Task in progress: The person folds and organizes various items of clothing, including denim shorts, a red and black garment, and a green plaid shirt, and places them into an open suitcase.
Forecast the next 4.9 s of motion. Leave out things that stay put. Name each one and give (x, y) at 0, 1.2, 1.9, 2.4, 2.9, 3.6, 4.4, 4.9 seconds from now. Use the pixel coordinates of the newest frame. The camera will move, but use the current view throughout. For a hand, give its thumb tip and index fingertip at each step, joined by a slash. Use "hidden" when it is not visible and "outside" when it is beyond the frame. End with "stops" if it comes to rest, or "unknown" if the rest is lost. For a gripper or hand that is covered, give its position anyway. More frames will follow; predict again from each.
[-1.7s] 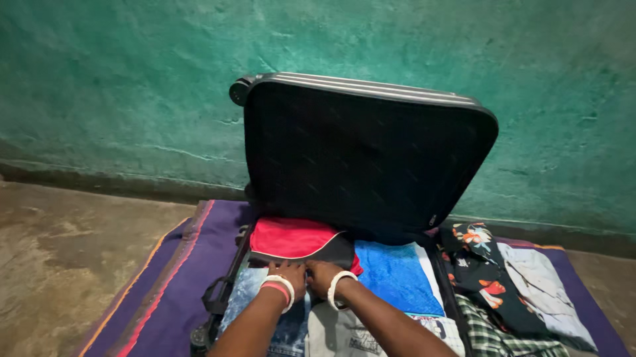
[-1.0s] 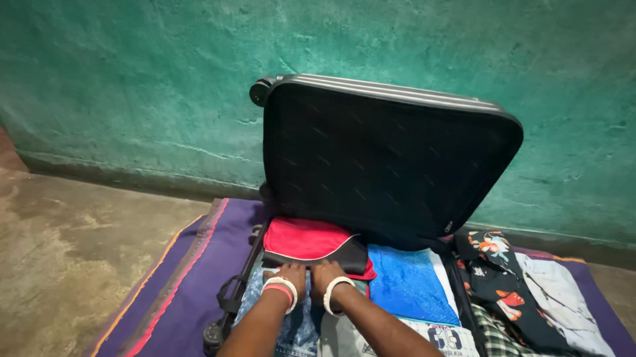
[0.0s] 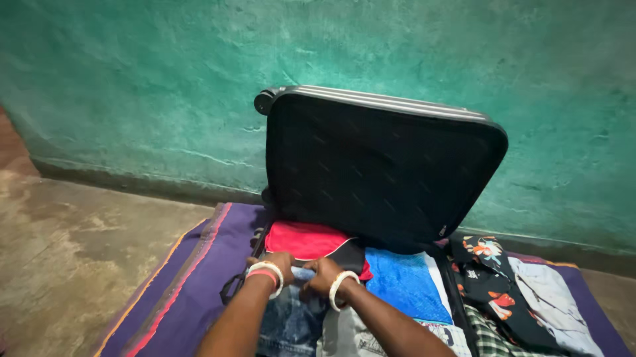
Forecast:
faded blue denim shorts: (288, 307) (307, 226) (321, 229) (326, 230) (346, 223) (366, 233) (366, 215) (371, 214)
left hand: (287, 277)/(290, 268) (301, 226)/(309, 236) (301, 226)/(309, 234) (302, 218)/(311, 226) (300, 215)/(308, 222) (364, 185)/(370, 200) (319, 171)/(326, 185) (325, 154)/(332, 167)
right hand: (302, 295)/(301, 281) (297, 264)/(301, 237) (361, 240)/(369, 234) (365, 238)/(359, 237) (382, 224)/(378, 217) (368, 221)/(368, 209) (404, 221)/(434, 180) (413, 213)/(417, 211)

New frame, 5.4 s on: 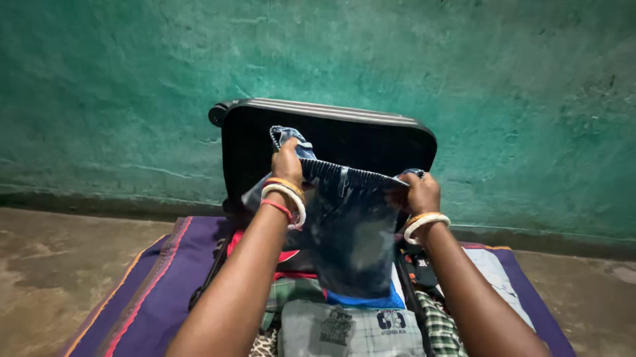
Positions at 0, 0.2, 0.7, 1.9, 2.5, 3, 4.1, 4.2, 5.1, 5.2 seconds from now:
faded blue denim shorts: (338, 220) (340, 227) (325, 207) (336, 210) (338, 209) (338, 227) (333, 225) (332, 221) (346, 216) (347, 215)
left hand: (294, 138)/(303, 146) (287, 140)/(294, 147) (266, 135)/(251, 136) (279, 162)/(271, 147) (272, 145)/(271, 143) (294, 157)/(293, 158) (332, 145)/(334, 148) (327, 142)/(332, 146) (317, 161)/(324, 172) (320, 183)/(324, 193)
right hand: (405, 175)/(402, 173) (408, 173)/(407, 161) (413, 156)/(401, 154) (432, 177)/(429, 157) (430, 165)/(432, 156) (401, 165)/(408, 162) (371, 171)/(371, 158) (372, 178)/(384, 165) (375, 172)/(373, 167) (378, 170)/(376, 166)

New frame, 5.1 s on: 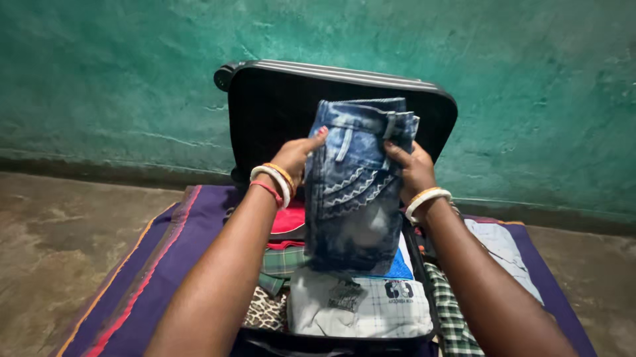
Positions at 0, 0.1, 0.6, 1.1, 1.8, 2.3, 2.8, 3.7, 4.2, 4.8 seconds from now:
faded blue denim shorts: (356, 188) (356, 188) (339, 209) (348, 212) (344, 205) (348, 196) (347, 195) (344, 202) (337, 200) (336, 206)
left hand: (326, 130)/(333, 142) (329, 153)/(333, 164) (316, 156)/(320, 158) (321, 168)/(299, 170) (318, 180)/(317, 149) (313, 177)/(322, 148) (316, 165)/(317, 148) (316, 174)/(324, 177) (310, 172)/(317, 172) (306, 182)/(291, 188)
right hand: (387, 143)/(386, 138) (391, 141)/(388, 137) (369, 174)/(362, 164) (375, 167)/(381, 149) (379, 200)/(369, 157) (375, 180)/(379, 159) (374, 175)/(382, 165) (387, 153)/(377, 161) (384, 177)/(372, 183) (368, 196)/(363, 191)

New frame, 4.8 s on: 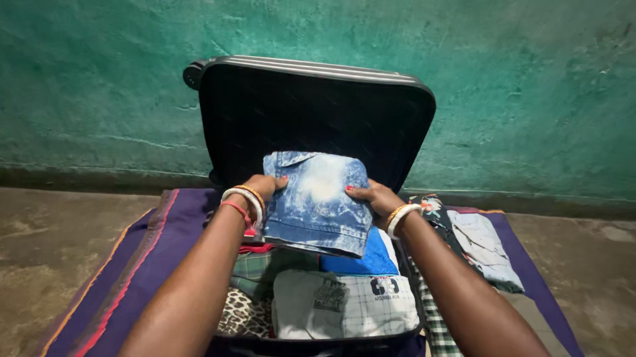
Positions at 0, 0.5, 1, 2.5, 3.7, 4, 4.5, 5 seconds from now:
faded blue denim shorts: (318, 201) (322, 204) (326, 216) (376, 223) (448, 238) (465, 244) (481, 245) (486, 244)
left hand: (286, 178)/(272, 185) (289, 200)/(297, 190) (292, 214)/(298, 203) (338, 221)/(346, 200) (411, 233)/(415, 209) (432, 243)/(431, 213) (448, 240)/(450, 214) (452, 250)/(448, 224)
right hand: (349, 190)/(344, 185) (355, 194)/(349, 190) (360, 214)/(356, 203) (406, 228)/(401, 215) (476, 249)/(480, 237) (491, 256)/(496, 244) (503, 258)/(514, 246) (506, 252)/(518, 239)

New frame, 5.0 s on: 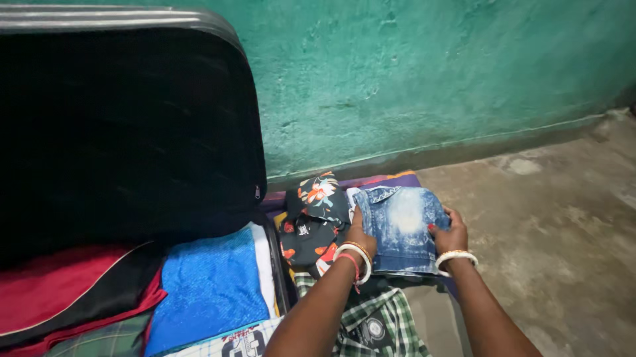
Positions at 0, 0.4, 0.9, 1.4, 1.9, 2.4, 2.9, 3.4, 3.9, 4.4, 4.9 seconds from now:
left hand: (366, 242)/(358, 208) (375, 244)/(354, 210) (377, 244)/(355, 208) (384, 228)/(373, 209) (380, 231)/(368, 213) (383, 242)/(367, 216) (385, 244)/(364, 217) (388, 245)/(363, 214) stops
right hand: (429, 227)/(439, 207) (424, 214)/(436, 194) (422, 230)/(435, 211) (391, 228)/(405, 209) (390, 228)/(410, 210) (395, 233)/(425, 220) (389, 234)/(414, 212) (394, 233)/(416, 217) (402, 235)/(424, 223) (395, 239)/(423, 225) (394, 245)/(419, 228)

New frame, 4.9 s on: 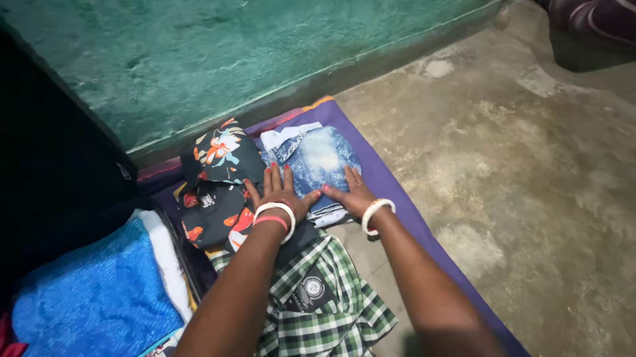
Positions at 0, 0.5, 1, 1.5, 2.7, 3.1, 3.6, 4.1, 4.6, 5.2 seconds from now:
left hand: (319, 192)/(285, 165) (318, 203)/(285, 171) (316, 204)/(288, 173) (298, 213)/(284, 185) (186, 279)/(183, 234) (159, 291)/(158, 246) (119, 311)/(118, 260) (89, 323)/(88, 275) (41, 350)/(41, 295) outside
right hand: (323, 190)/(349, 164) (322, 196)/(342, 164) (321, 190)/(336, 164) (305, 192)/(318, 167) (206, 249)/(208, 218) (168, 274)/(162, 246) (135, 294)/(131, 255) (110, 311)/(100, 271) (57, 331)/(44, 292) outside

